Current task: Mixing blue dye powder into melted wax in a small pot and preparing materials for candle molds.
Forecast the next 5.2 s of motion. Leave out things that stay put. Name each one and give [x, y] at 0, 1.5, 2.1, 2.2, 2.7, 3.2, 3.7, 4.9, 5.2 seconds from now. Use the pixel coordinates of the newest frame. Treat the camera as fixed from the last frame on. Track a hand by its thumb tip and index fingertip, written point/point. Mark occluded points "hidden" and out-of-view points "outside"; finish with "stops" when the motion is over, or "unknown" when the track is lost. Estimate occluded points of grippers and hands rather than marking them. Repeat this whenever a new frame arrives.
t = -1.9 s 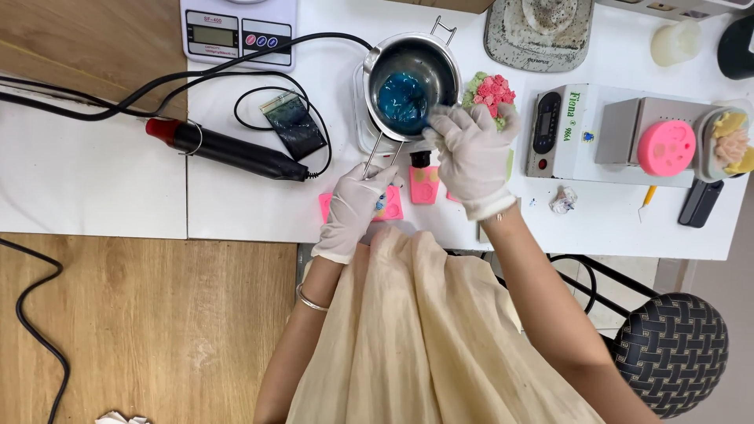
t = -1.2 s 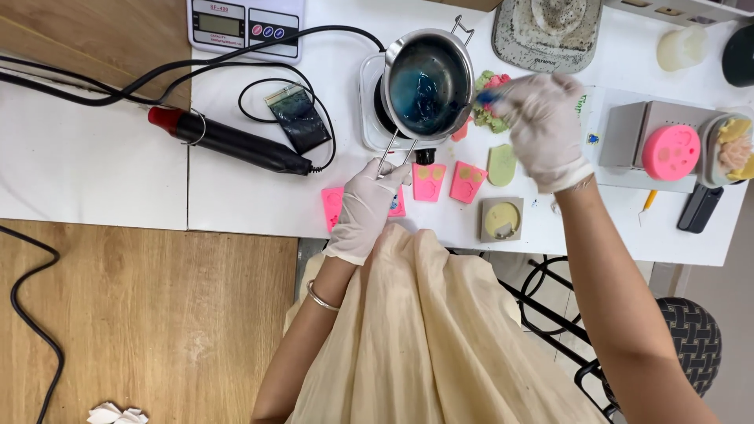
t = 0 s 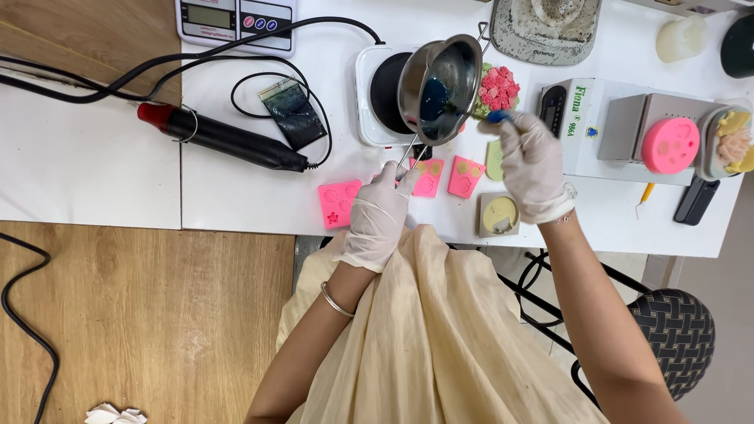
small steel melting pot: [441, 90] [446, 87] [440, 84] [438, 85] [448, 86] [446, 83] [444, 93] [473, 47] [473, 47]
long gold stirring spoon: [464, 113] [470, 123] [478, 104] [469, 113] [486, 80] [480, 119] [461, 90] stops
cream wax slab: hidden hidden hidden hidden hidden hidden hidden outside [489, 64]
left hand: [416, 176]/[397, 176] [415, 172]/[399, 173] [409, 170]/[404, 177] [406, 168]/[402, 176] [412, 170]/[406, 177] [414, 173]/[408, 180] [412, 183]/[399, 185] [350, 130]/[311, 92] [499, 98]/[472, 37]
right hand: [509, 122]/[497, 117] [496, 136]/[486, 133] [508, 107]/[496, 102] [494, 110]/[481, 111] [512, 91]/[507, 88] [500, 124]/[489, 121] outside outside [500, 56]/[507, 13]

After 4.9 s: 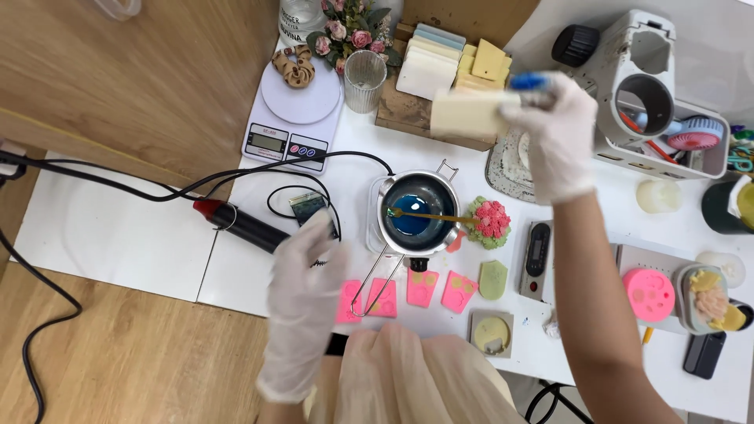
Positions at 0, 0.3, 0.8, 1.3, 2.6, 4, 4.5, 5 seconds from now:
cream wax slab: [469, 114] [471, 213] [444, 260] [446, 195] [475, 340] [425, 332] [385, 292] [409, 288]
small square cream wax piece: hidden hidden hidden hidden hidden [467, 302] [431, 234] [453, 255]
left hand: [348, 254]/[321, 220] [481, 241]/[458, 190] [464, 261]/[460, 254] [369, 255]/[334, 189] [506, 330]/[508, 322] [458, 304]/[462, 312] [379, 248]/[404, 264] [421, 267]/[418, 202]
right hand: [507, 110]/[517, 83] [478, 208]/[482, 178] [478, 229]/[476, 188] [478, 170]/[480, 128] [483, 277]/[467, 303] [448, 258]/[453, 289] [432, 248]/[425, 233] [532, 224]/[502, 245]

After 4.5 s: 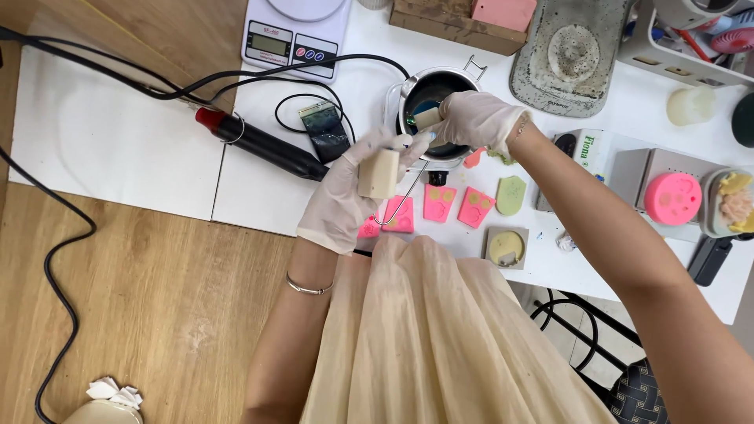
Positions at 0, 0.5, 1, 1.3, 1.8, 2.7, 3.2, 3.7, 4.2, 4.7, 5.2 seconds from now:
long gold stirring spoon: [458, 98] [458, 98] [458, 98] [458, 98] [458, 98] [458, 98] [470, 110] [473, 112] [476, 113] [464, 110] [448, 90]
cream wax slab: [378, 174] [403, 159] [482, 100] outside outside outside hidden hidden hidden hidden hidden
small square cream wax piece: [428, 119] [445, 122] stops
left hand: [373, 124]/[398, 143] [417, 128]/[415, 63] [438, 46]/[468, 17] [291, 68]/[362, 38] [447, 111]/[454, 108] [421, 174]/[410, 167] [438, 164]/[411, 125] [488, 152]/[489, 94] [407, 137]/[393, 116] [437, 137]/[430, 86] [452, 94]/[451, 79]
right hand: [428, 139]/[422, 126] [539, 81]/[504, 113] [489, 118]/[524, 75] outside outside [583, 114]/[577, 118] [501, 98]/[493, 103] [509, 129]/[502, 124] [492, 114]/[486, 117] [478, 115]/[472, 111] [490, 115]/[488, 98]

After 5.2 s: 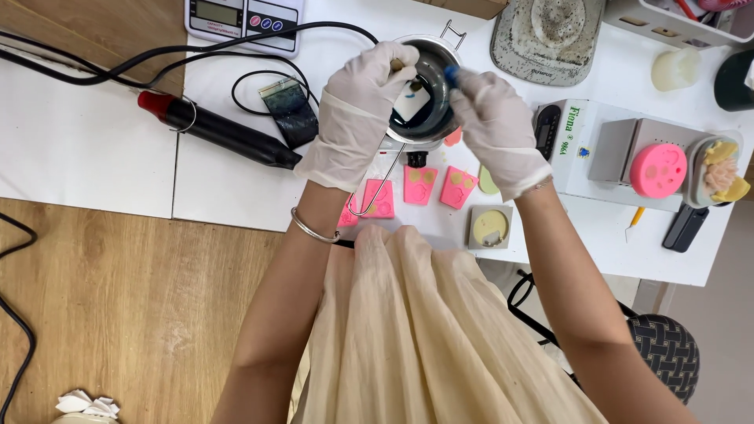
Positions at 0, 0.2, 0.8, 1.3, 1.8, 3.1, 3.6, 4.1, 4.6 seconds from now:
long gold stirring spoon: [404, 73] hidden hidden hidden hidden hidden [366, 126] [289, 154] [265, 176]
left hand: [413, 72]/[411, 55] [403, 81]/[403, 66] [394, 99]/[401, 95] [388, 106]/[395, 98] [393, 103]/[400, 94] [402, 88]/[401, 77] [392, 95]/[390, 97] [380, 103]/[374, 90] [387, 113]/[376, 103]
right hand: [454, 94]/[452, 75] [435, 112]/[432, 99] [430, 122]/[437, 107] [441, 117]/[447, 111] [432, 102]/[421, 95] [470, 93]/[463, 84] [494, 93]/[486, 94] [474, 106]/[468, 120] [468, 104]/[461, 117]

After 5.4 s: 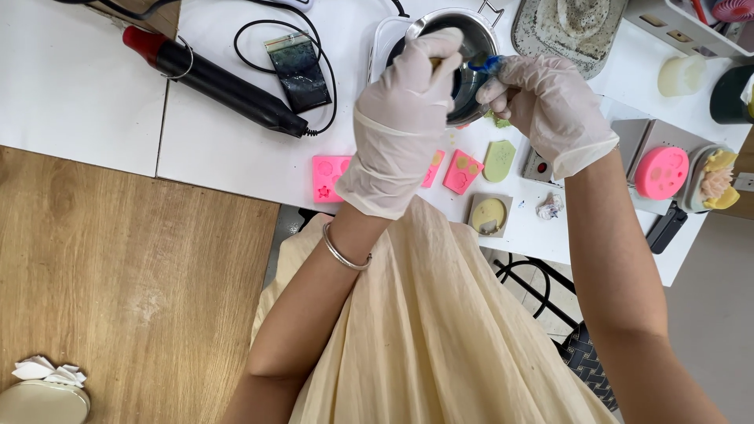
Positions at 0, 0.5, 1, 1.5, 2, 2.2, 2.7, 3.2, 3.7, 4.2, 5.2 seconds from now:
long gold stirring spoon: [448, 64] [445, 63] [423, 62] [408, 61] [434, 39] [449, 40] [450, 45] [451, 46] [451, 48] [437, 61] [433, 39]
left hand: [453, 69]/[448, 53] [458, 65]/[452, 50] [426, 52]/[421, 38] [402, 36]/[398, 26] [423, 23]/[414, 18] [444, 26]/[432, 17] [448, 34]/[436, 23] [451, 37]/[444, 26] [446, 41]/[442, 30] [429, 32]/[423, 26] [419, 9]/[408, 14]
right hand: [508, 67]/[497, 82] [508, 69]/[498, 85] [514, 74]/[505, 88] [521, 78]/[505, 87] [505, 76]/[495, 88] [505, 73]/[492, 84] [509, 67]/[495, 80] [510, 69]/[499, 79] [510, 66]/[499, 76] [514, 71]/[504, 77] [506, 75]/[495, 86]

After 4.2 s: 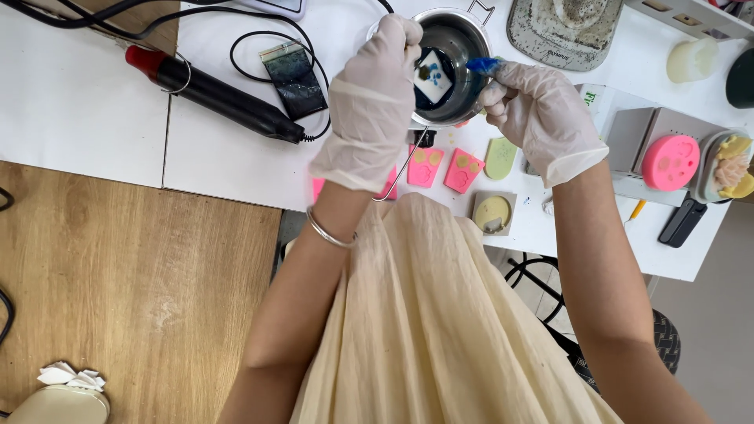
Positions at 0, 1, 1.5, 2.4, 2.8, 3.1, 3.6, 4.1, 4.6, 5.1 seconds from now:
long gold stirring spoon: [421, 66] [416, 44] [414, 48] [422, 46] [409, 49] [413, 47] [413, 40] [407, 51] hidden hidden
left hand: [410, 38]/[404, 33] [400, 17]/[390, 22] [399, 20]/[393, 24] [403, 22]/[399, 25] [388, 25]/[387, 26] [394, 24]/[394, 27] [393, 19]/[390, 29] [395, 28]/[384, 34] [393, 74]/[399, 56] [385, 71]/[390, 46]
right hand: [505, 70]/[495, 76] [496, 75]/[484, 86] [495, 73]/[484, 89] [496, 65]/[486, 82] [498, 65]/[486, 80] [492, 67]/[478, 83] [488, 66]/[472, 85] [471, 76]/[461, 73] [477, 100]/[479, 79] [501, 108]/[497, 101]

